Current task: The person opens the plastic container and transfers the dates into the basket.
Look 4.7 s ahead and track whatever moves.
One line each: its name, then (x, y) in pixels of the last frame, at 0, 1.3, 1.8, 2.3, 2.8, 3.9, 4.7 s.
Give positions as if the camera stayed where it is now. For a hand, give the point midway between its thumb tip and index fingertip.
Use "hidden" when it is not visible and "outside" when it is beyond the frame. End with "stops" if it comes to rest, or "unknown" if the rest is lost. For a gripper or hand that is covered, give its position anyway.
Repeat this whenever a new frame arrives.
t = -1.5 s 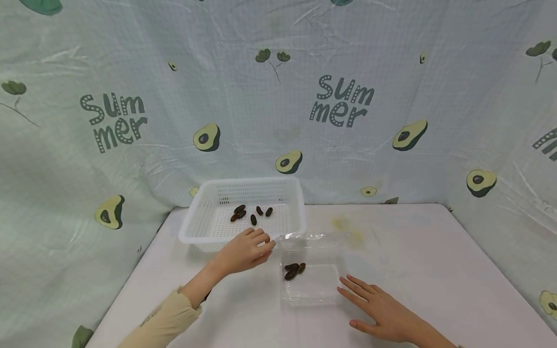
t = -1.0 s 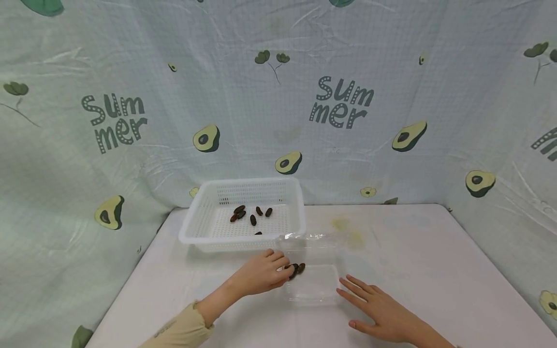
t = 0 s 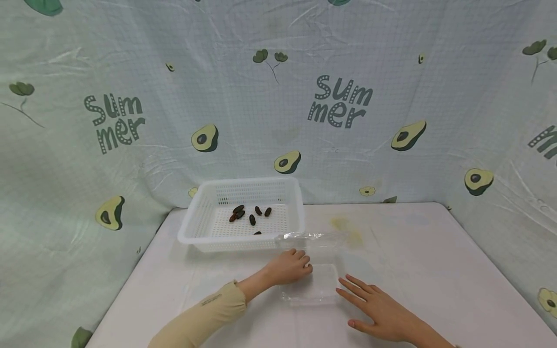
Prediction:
dark brown date: hidden hidden (304, 267) (269, 249) (245, 216) hidden (249, 206)
left hand: (302, 268) (302, 273) (300, 274) (267, 260) (242, 217) (248, 189) (250, 195)

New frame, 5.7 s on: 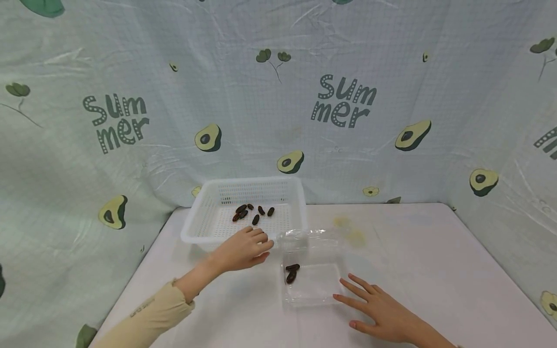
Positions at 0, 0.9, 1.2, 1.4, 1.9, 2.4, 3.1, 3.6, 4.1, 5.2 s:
dark brown date: (292, 276) hidden hidden hidden hidden hidden (272, 268) (248, 224) (252, 200) (246, 225)
left hand: (266, 250) (297, 274) (296, 277) (296, 276) (299, 277) (303, 274) (271, 267) (247, 224) (251, 198) (253, 198)

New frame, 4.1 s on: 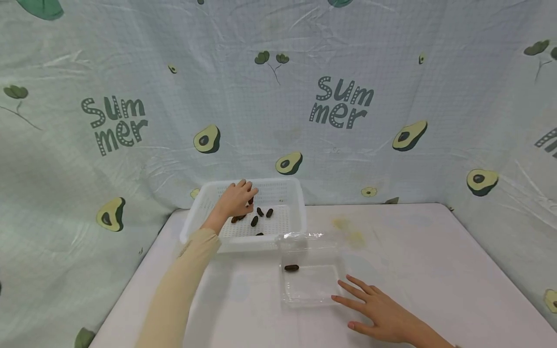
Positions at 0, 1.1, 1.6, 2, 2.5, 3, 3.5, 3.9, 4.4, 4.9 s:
dark brown date: (251, 201) (245, 226) stops
left hand: (250, 199) (252, 199) (259, 226) (270, 258) (288, 282) (304, 275) (303, 270) (303, 273) (303, 278) (298, 276)

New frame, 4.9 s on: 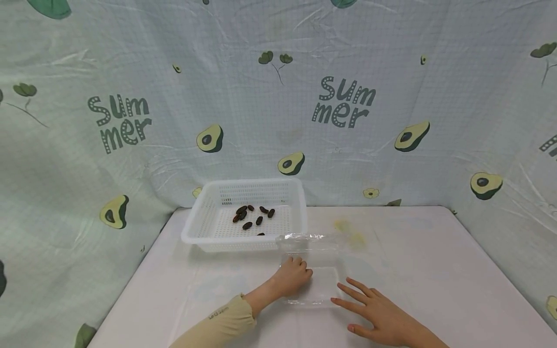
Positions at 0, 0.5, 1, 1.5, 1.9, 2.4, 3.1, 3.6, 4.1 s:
dark brown date: hidden hidden (303, 275) hidden hidden hidden hidden hidden (252, 216)
left hand: (300, 276) (303, 278) (301, 281) (281, 279) (257, 263) (245, 222) (256, 192) (255, 194) (250, 197)

